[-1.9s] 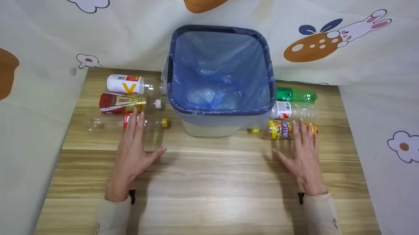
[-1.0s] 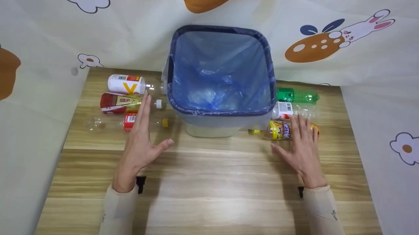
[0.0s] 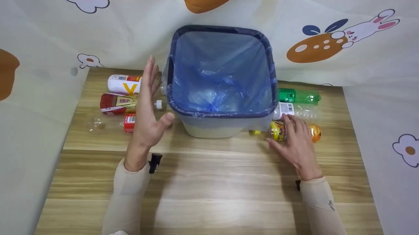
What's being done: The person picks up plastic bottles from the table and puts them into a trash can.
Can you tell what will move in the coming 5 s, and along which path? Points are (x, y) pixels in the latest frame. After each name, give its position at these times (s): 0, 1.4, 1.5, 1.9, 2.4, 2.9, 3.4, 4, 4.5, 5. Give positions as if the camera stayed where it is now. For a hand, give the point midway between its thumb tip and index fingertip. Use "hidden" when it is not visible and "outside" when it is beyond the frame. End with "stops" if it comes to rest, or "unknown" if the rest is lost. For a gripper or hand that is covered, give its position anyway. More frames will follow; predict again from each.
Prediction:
plastic bottle with yellow cap and yellow-orange label: (286, 132) (280, 138) (280, 138) (283, 140) (301, 133) (307, 124) (313, 111) (321, 98) (325, 87) (324, 79)
left hand: (158, 87) (177, 86) stops
right hand: (273, 130) (263, 139) (263, 139) (267, 139) (281, 131) (290, 121) (302, 107) (311, 92) (313, 76) (305, 62)

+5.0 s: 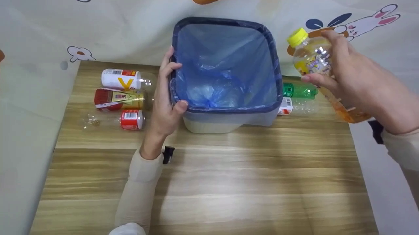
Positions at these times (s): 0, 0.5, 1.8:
plastic bottle with yellow cap and yellow-orange label: (329, 74) (310, 68) (247, 35)
right hand: (310, 57) (292, 49) (218, 13)

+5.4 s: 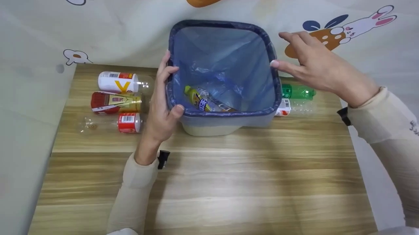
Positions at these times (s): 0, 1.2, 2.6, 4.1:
clear water bottle with white and red label: (289, 108) (289, 108) (286, 108) (298, 99)
right hand: (275, 51) (297, 70) (281, 99) (289, 101)

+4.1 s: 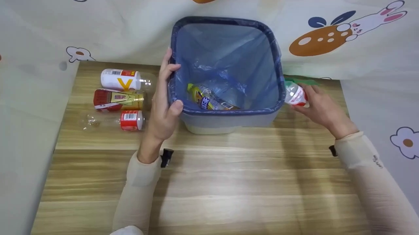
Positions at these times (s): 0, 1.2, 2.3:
clear water bottle with white and red label: (302, 98) (329, 76) (334, 59)
right hand: (293, 99) (320, 74) (329, 55)

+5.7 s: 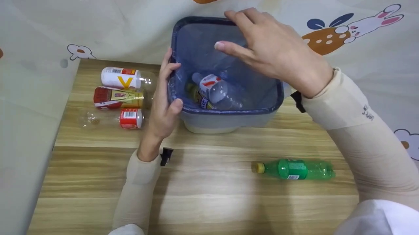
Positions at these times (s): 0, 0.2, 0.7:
right hand: (223, 32) (227, 35) (247, 37)

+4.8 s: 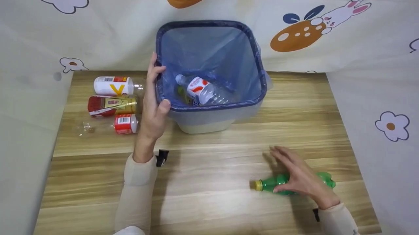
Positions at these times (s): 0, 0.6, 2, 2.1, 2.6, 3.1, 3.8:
green soda bottle with yellow cap: (295, 183) (295, 176) (296, 125) (297, 124) (309, 111) (326, 79) (326, 58)
right hand: (270, 172) (269, 175) (272, 131) (272, 130) (282, 118) (295, 87) (293, 69)

